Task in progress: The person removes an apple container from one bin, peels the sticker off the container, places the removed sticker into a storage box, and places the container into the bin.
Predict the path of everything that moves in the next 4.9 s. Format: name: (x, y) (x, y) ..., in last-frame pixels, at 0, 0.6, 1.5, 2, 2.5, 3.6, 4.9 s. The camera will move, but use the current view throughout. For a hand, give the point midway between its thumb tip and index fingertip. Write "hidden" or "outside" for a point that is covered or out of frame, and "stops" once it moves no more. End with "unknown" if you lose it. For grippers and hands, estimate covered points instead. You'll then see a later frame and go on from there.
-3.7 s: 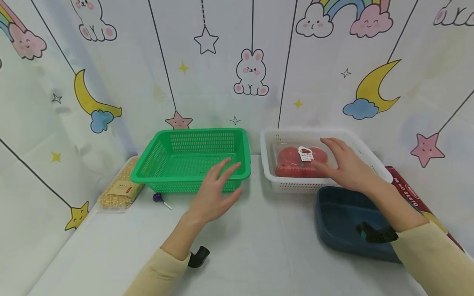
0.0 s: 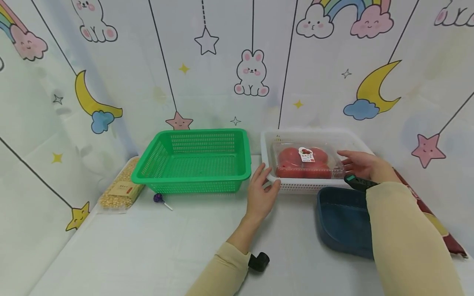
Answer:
clear plastic container of red fruit: (306, 161) (307, 161) (307, 159) (308, 158) (311, 152) (310, 141) (287, 155)
white fruit label sticker: (306, 155) (307, 154) (306, 152) (305, 150) (309, 143) (311, 129) (291, 143)
left hand: (277, 173) (277, 173) (277, 173) (277, 174) (277, 174) (276, 174) (243, 192)
right hand: (340, 153) (336, 151) (337, 150) (337, 151) (341, 145) (347, 137) (336, 151)

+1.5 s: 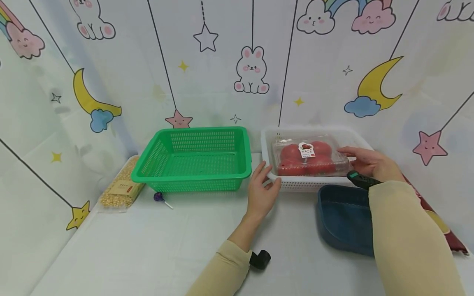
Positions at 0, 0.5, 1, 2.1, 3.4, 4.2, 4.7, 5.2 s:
clear plastic container of red fruit: (308, 157) (309, 156) (312, 150) (312, 139) (289, 154) (259, 184) (253, 203) (252, 214)
white fruit label sticker: (307, 150) (306, 148) (310, 141) (312, 127) (293, 141) (261, 172) (255, 189) (252, 201)
left hand: (278, 172) (277, 172) (277, 172) (277, 172) (244, 190) (205, 186) (200, 192) (205, 203)
right hand: (338, 148) (338, 149) (342, 143) (349, 134) (337, 149) (307, 179) (296, 190) (295, 196)

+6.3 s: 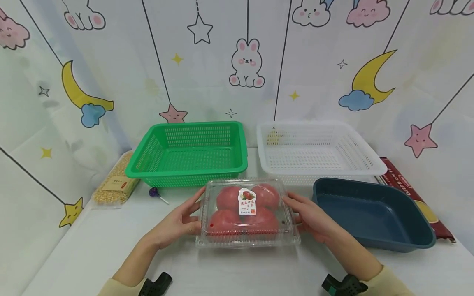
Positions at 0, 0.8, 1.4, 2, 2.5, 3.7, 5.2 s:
left hand: (205, 206) (206, 206) (205, 202) (215, 197) (217, 200) stops
right hand: (284, 196) (285, 198) (289, 193) (281, 174) (255, 172) (247, 188) (246, 193)

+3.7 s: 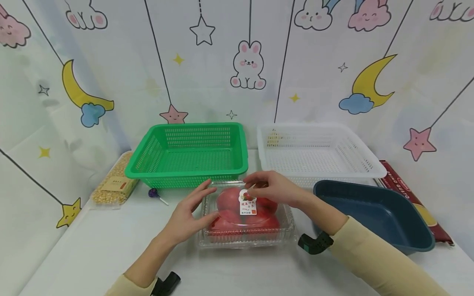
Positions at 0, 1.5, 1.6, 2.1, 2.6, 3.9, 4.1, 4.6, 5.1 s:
white fruit label sticker: (247, 203) (247, 204) (247, 204) (248, 203) (248, 202) (251, 202) (253, 202) (255, 202) (257, 195)
right hand: (247, 189) (247, 194) (247, 194) (248, 192) (250, 190) (255, 189) (257, 188) (259, 187) (262, 182)

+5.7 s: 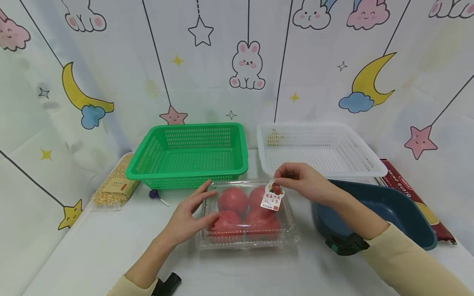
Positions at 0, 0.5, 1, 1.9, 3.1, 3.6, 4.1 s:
white fruit label sticker: (273, 197) (298, 195) (313, 195) (335, 200) (330, 213) (328, 209) (326, 207)
right hand: (277, 183) (301, 182) (317, 182) (338, 189) (330, 204) (330, 203) (330, 200)

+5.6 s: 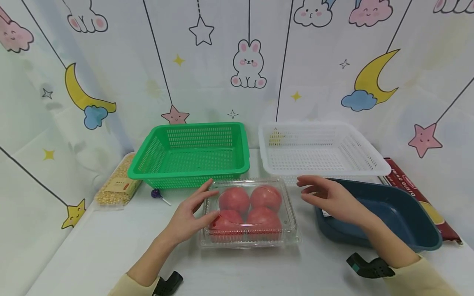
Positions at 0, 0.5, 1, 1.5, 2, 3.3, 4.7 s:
left hand: (219, 203) (219, 203) (219, 203) (212, 198) (206, 199) (206, 202) (201, 196)
right hand: (302, 188) (294, 193) (292, 196) (291, 198) (288, 201) (288, 202) (295, 197)

